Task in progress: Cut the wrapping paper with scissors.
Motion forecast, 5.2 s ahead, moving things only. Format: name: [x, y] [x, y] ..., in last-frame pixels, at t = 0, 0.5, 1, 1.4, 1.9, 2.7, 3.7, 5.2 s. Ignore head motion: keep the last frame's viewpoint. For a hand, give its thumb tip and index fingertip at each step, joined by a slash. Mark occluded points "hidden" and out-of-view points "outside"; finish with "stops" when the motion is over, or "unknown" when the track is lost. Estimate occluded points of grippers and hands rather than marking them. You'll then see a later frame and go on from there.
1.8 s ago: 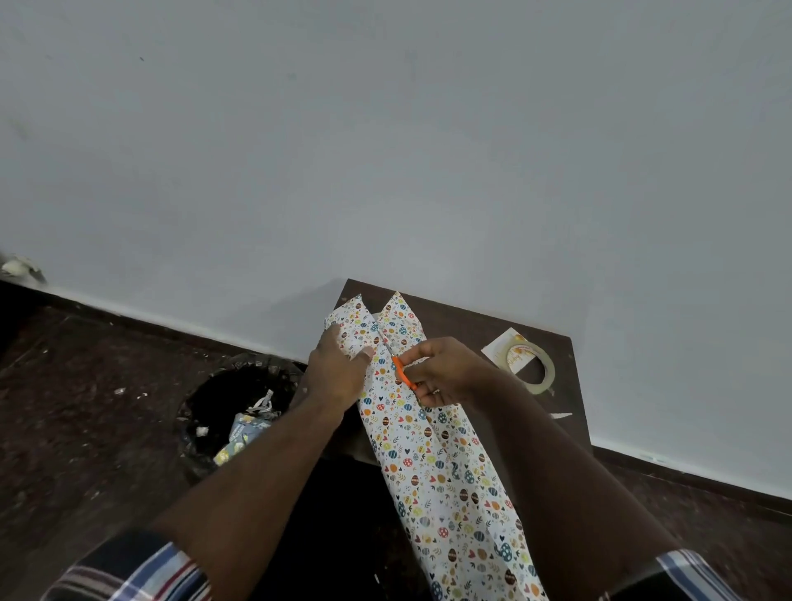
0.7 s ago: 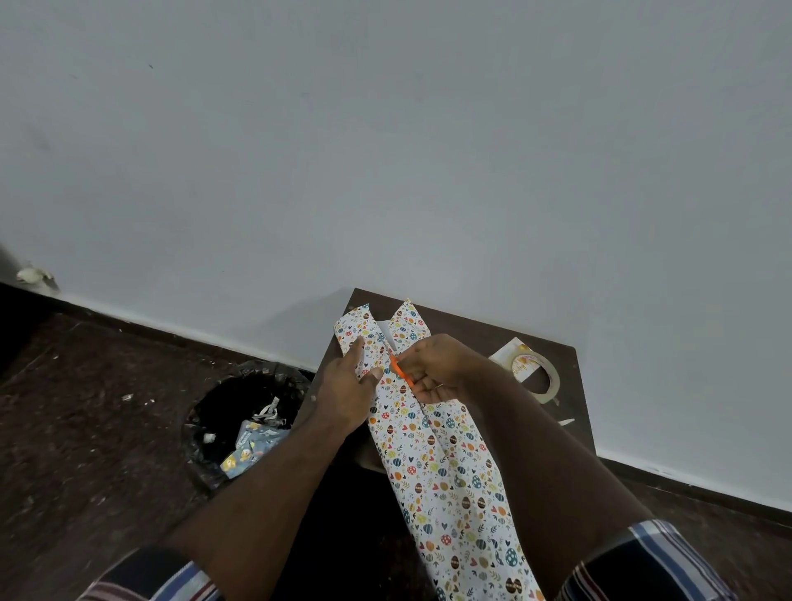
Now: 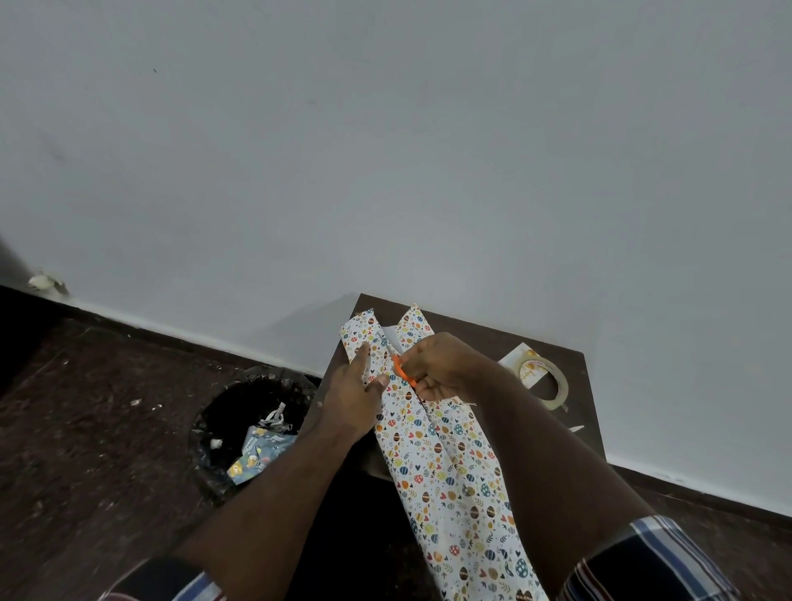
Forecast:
patterned wrapping paper: [438, 455] [437, 454] [435, 455] [433, 453] [431, 450] [430, 444] [424, 446] [422, 440]
orange-handled scissors: [396, 359] [393, 358] [391, 355] [388, 351] [385, 348] [385, 344] [380, 337] [375, 329]
right hand: [403, 369]/[401, 372] [401, 368]/[402, 367] [399, 365]/[399, 365] [394, 359]/[399, 360] [390, 357]/[397, 358] [391, 352]/[388, 355] [385, 344]/[388, 348] [376, 334]/[382, 337]

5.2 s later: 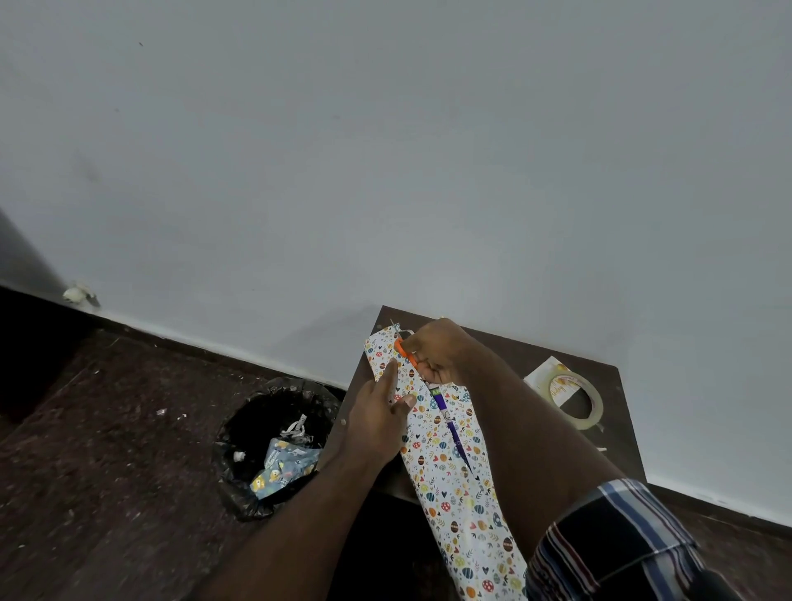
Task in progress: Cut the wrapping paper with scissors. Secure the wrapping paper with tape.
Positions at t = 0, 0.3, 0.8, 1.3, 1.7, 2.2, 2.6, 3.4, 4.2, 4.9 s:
patterned wrapping paper: [450, 463] [451, 463] [468, 474] [475, 486] [480, 495] [469, 482] stops
orange-handled scissors: [400, 346] [405, 348] [481, 338] [565, 478] [554, 480] stops
thin strip of wrapping paper: [608, 468] [608, 468] [608, 468] [608, 468] [608, 468] [608, 468] [592, 381] [618, 352] [586, 384] [579, 403]
left hand: [407, 393]/[389, 356] [408, 393]/[389, 356] [412, 391]/[396, 360] [436, 414]/[401, 378] [449, 408]/[443, 371] [440, 388]/[453, 382] [492, 328]/[497, 334] [464, 302]/[468, 289] [510, 347]/[518, 334] [517, 355]/[513, 349]
right hand: [400, 349]/[407, 353] [407, 352]/[408, 356] [492, 358]/[484, 351] [587, 501]/[585, 494] [576, 495]/[570, 494] [525, 425]/[510, 394] [531, 357]/[529, 350] [574, 332]/[560, 331] [529, 343]/[526, 329] [521, 355]/[520, 344]

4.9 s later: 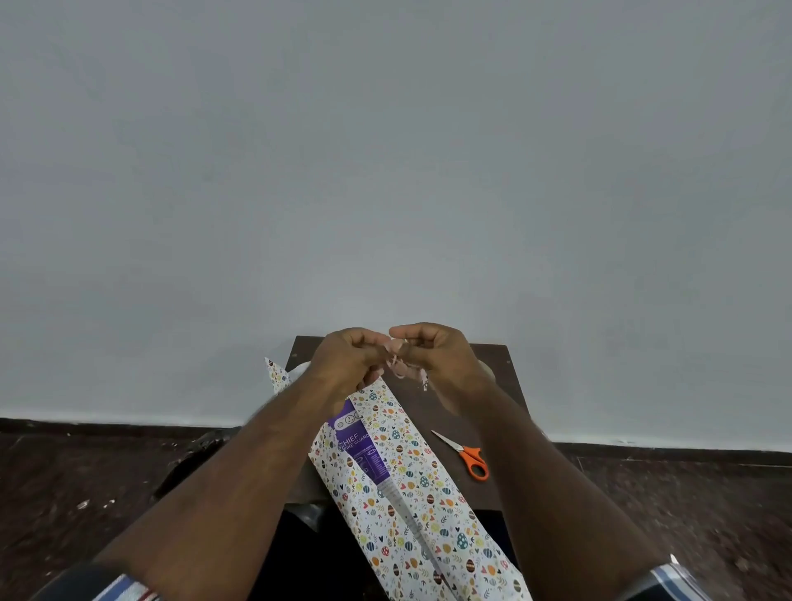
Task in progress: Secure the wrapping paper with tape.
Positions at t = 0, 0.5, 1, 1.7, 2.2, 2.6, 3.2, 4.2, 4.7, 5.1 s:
patterned wrapping paper: [390, 481] [390, 481] [390, 481] [385, 474] [356, 445] [359, 393] [402, 378] [395, 421] [403, 444] [402, 445]
orange-handled scissors: [464, 452] [464, 452] [464, 452] [464, 452] [464, 452] [464, 452] [464, 452] [418, 479] [418, 469] hidden
thin strip of wrapping paper: [406, 366] [394, 355] [391, 355] [394, 374] stops
left hand: [392, 348]/[389, 343] [344, 363]/[341, 357] [331, 369]/[331, 367] [341, 474]/[345, 459] [339, 429]/[315, 411] [335, 395]/[343, 355] [384, 442]/[389, 364] [377, 471]/[401, 401] [398, 487]/[406, 426] [397, 450]/[400, 425]
right hand: [392, 346]/[390, 337] [398, 348]/[394, 339] [413, 378]/[410, 372] [407, 444]/[419, 440] [371, 422]/[373, 399] [371, 397]/[375, 388] [379, 406]/[391, 391] [427, 489]/[430, 497] [427, 469]/[418, 454] [429, 484]/[419, 460]

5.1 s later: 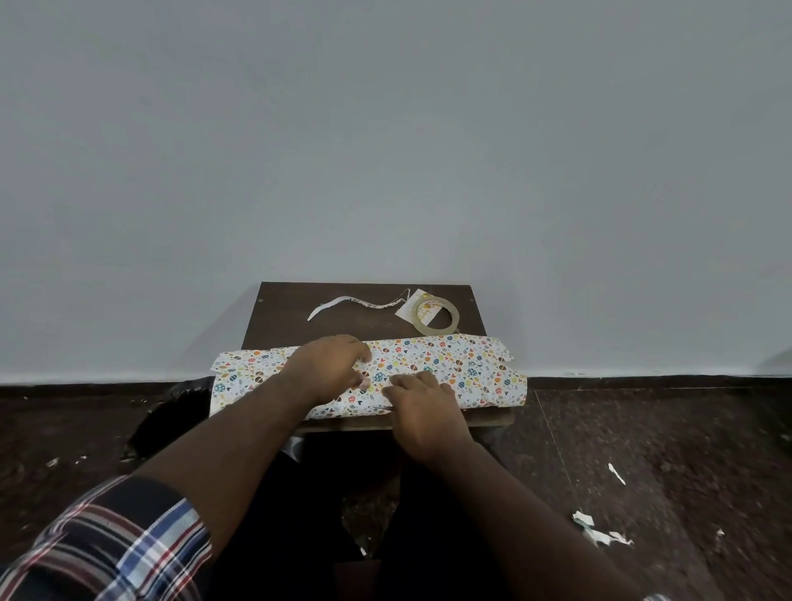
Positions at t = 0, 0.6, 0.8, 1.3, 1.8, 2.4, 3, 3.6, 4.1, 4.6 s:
left hand: [366, 378]/[369, 357] [354, 366]/[357, 366] [352, 369]/[355, 372] [355, 401]/[370, 372] [341, 378]/[367, 359] [373, 364]/[369, 359] [372, 363]/[370, 366] [365, 364]/[369, 362] [371, 374]/[375, 372] [341, 370]/[354, 351]
right hand: [396, 405]/[386, 387] [399, 405]/[391, 389] [399, 404]/[391, 392] [403, 398]/[393, 393] [397, 401]/[388, 389] [397, 400]/[387, 387] [399, 399]/[387, 387] [399, 401]/[385, 383] [407, 376]/[393, 361] [377, 369]/[375, 359]

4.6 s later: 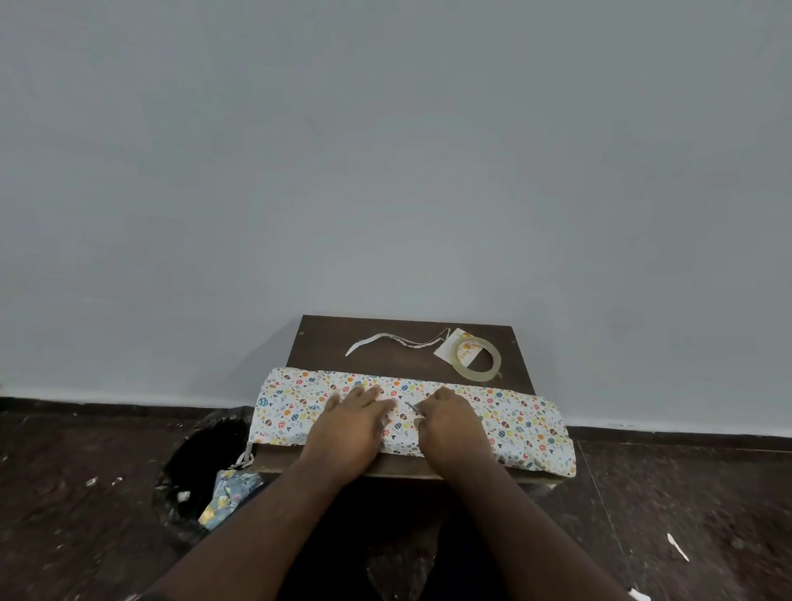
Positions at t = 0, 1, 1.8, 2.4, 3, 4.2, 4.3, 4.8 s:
orange-handled scissors: [417, 409] [451, 410] [442, 412] [447, 412] hidden [434, 422] [436, 428] [466, 392]
left hand: [380, 411]/[394, 391] [381, 421]/[395, 395] [385, 413]/[396, 396] [426, 423]/[433, 390] [420, 407]/[405, 413] [416, 424]/[416, 425] [416, 425]/[420, 422] [423, 390]/[430, 389]
right hand: [418, 412]/[415, 401] [462, 422]/[460, 399] [452, 423]/[446, 397] [444, 419]/[445, 402] [436, 465]/[429, 451] [450, 430]/[436, 414] [453, 429]/[440, 416] [455, 425]/[440, 418]

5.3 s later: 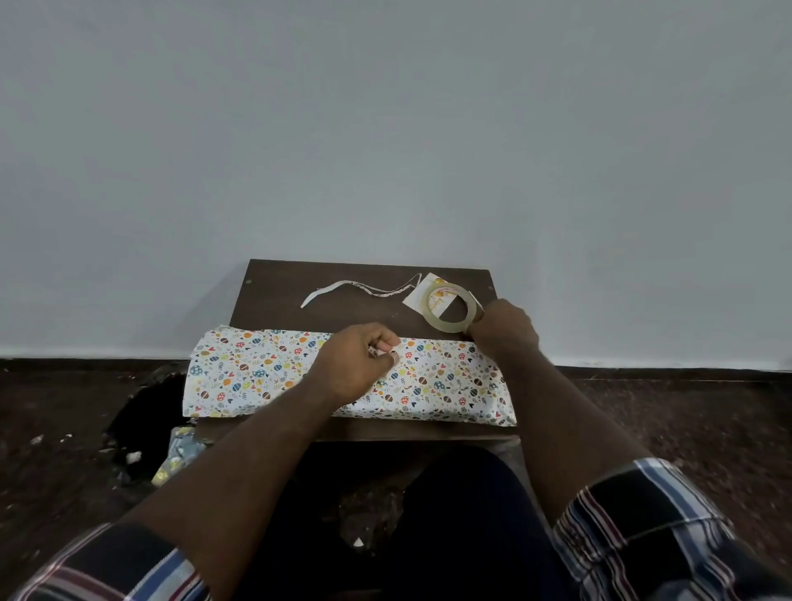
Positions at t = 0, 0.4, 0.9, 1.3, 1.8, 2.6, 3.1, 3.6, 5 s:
patterned wrapping paper: [351, 375] [354, 375] [368, 376] [367, 378] [358, 383] [364, 384] [363, 383] [366, 382] [370, 390]
orange-handled scissors: [466, 312] [487, 286] [483, 249] [460, 284] [436, 305] [449, 295] [471, 275] [471, 293] [410, 345]
roll of clear tape: [449, 307] [449, 298] [455, 291] [430, 335] [417, 360] [426, 364] [416, 355] [405, 353] [366, 340]
left hand: [397, 353]/[397, 344] [397, 354]/[398, 344] [401, 350]/[402, 341] [387, 348]/[395, 340] [423, 329]/[425, 301] [440, 348]/[440, 315] [425, 339]/[425, 320] [415, 308]/[415, 310] [366, 309]/[373, 309]
right hand: [468, 329]/[480, 329] [484, 302]/[482, 310] [483, 268]/[476, 276] [448, 308]/[448, 318] [427, 322]/[423, 332] [454, 304]/[452, 316] [435, 320]/[434, 306] [433, 311]/[418, 304] [345, 354]/[373, 356]

